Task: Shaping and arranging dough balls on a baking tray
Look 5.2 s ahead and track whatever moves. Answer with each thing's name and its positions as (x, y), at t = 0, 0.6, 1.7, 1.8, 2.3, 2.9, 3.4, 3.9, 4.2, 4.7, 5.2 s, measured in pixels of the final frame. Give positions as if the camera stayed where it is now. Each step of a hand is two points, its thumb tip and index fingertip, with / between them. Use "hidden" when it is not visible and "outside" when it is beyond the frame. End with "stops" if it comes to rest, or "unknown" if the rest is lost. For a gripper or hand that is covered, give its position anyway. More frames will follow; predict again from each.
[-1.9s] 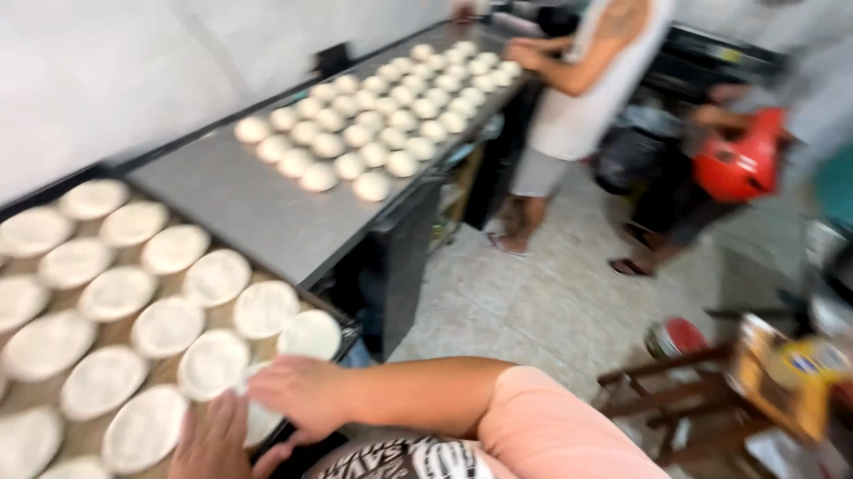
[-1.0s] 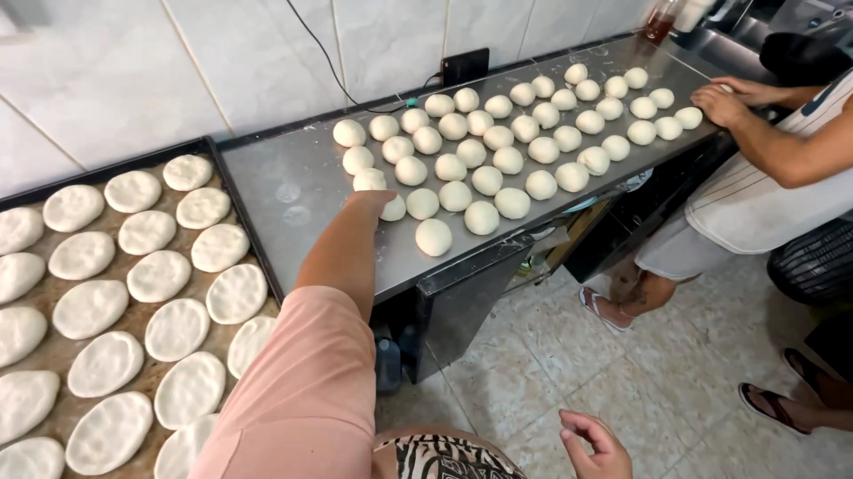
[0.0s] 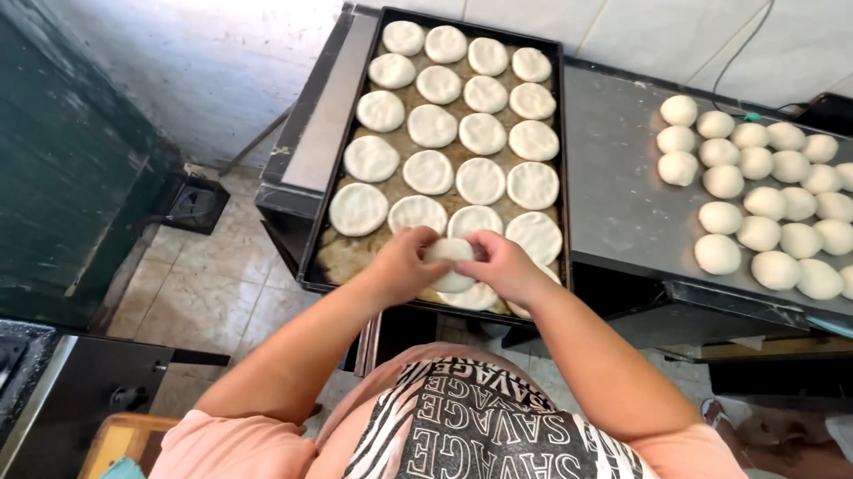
dough ball: (450, 261) (398, 270) (389, 266) stops
left hand: (450, 265)/(439, 242) (398, 266)/(389, 240) (431, 152)/(425, 151) (433, 149)/(427, 147) (422, 165)/(424, 156) (411, 154)/(413, 155) (413, 204)/(405, 192) (402, 210)/(408, 204) (414, 204)/(412, 184) (411, 207)/(408, 190) (401, 243)/(383, 240)
right hand: (454, 268)/(461, 248) (402, 269)/(417, 237) (449, 167)/(460, 152) (445, 172)/(455, 159) (440, 168)/(445, 160) (432, 171)/(439, 157) (416, 210)/(431, 195) (427, 219)/(431, 211) (423, 204)/(433, 188) (423, 211)/(435, 194) (404, 250)/(415, 243)

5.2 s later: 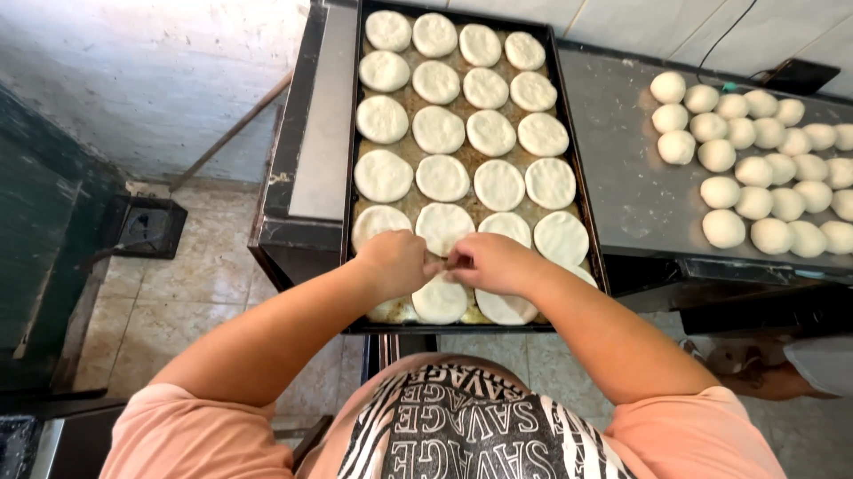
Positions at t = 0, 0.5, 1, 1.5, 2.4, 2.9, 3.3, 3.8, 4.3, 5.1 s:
left hand: (438, 263)/(415, 260) (450, 299)/(436, 269) (437, 290)/(418, 267) (439, 290)/(428, 267) (444, 351)/(437, 293) (447, 353)/(438, 287) (448, 371)/(439, 313) (437, 360)/(428, 309) (422, 349)/(409, 283) (402, 347)/(387, 264)
right hand: (449, 273)/(455, 262) (453, 304)/(459, 274) (474, 291)/(477, 273) (455, 296)/(463, 273) (441, 346)/(445, 287) (453, 344)/(456, 288) (458, 364)/(457, 309) (459, 342)/(458, 290) (441, 336)/(442, 286) (420, 355)/(414, 296)

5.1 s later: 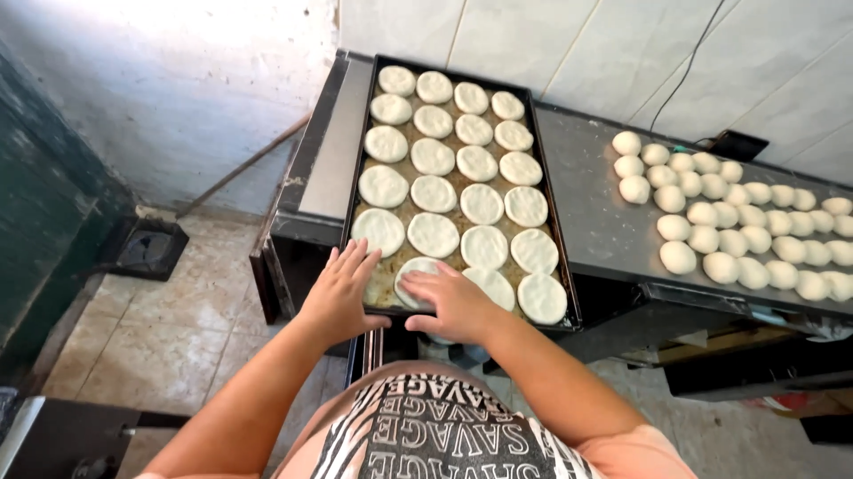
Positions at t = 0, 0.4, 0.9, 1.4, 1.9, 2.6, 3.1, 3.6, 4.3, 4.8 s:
dough ball: (634, 189) (634, 189) (634, 189) (621, 194) (566, 185) (362, 285) stops
left hand: (387, 332)/(379, 253) (380, 328)/(373, 253) (316, 281)/(325, 264) (365, 322)/(331, 301) (347, 341)/(331, 320) (309, 300)/(300, 274) (369, 226)/(362, 212) (377, 226)/(374, 218) (373, 219)/(372, 195) (370, 218)/(373, 201)
right hand: (403, 331)/(402, 283) (419, 350)/(413, 299) (668, 251)/(675, 248) (613, 182)/(625, 188) (567, 199)/(562, 176) (365, 293)/(351, 273) (399, 224)/(401, 209) (390, 235)/(393, 225) (388, 229)/(391, 206) (385, 227)/(387, 210)

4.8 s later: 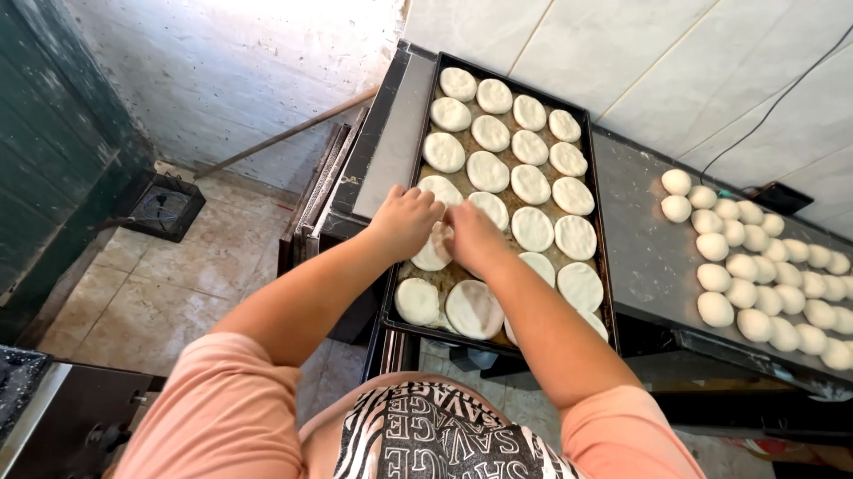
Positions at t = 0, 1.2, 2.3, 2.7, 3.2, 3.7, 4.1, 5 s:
left hand: (425, 231)/(431, 215) (402, 344)/(405, 296) (392, 342)/(397, 313) (416, 343)/(402, 287) (419, 341)/(411, 285) (408, 360)/(403, 307) (407, 356)/(401, 307) (451, 344)/(458, 271)
right hand: (442, 246)/(445, 227) (409, 348)/(408, 290) (427, 369)/(427, 316) (424, 339)/(430, 291) (418, 331)/(426, 286) (416, 374)/(416, 311) (421, 353)/(430, 299) (601, 413)/(597, 406)

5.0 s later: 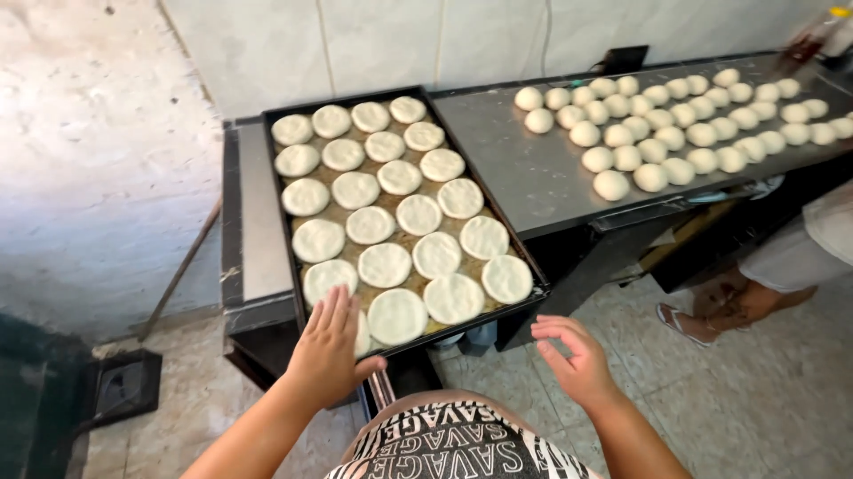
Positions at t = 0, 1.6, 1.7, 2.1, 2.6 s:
dough ball: (345, 334) (321, 333) stops
left hand: (388, 363)/(355, 298) (469, 351)/(459, 349) (454, 353)/(443, 355) (493, 313)/(498, 313) (491, 317)/(490, 326)
right hand: (541, 341)/(535, 337) outside outside outside unknown

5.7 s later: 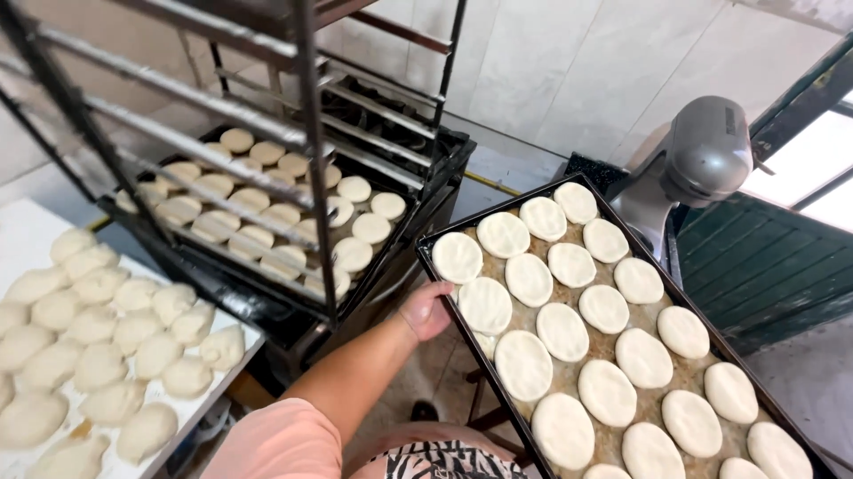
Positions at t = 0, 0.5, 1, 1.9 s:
black baking tray of dough rounds: (608, 349) (523, 320) (476, 292) (445, 269)
left hand: (458, 283)/(461, 268) (425, 282)/(432, 291) (395, 290)/(403, 295) (384, 315)/(385, 307)

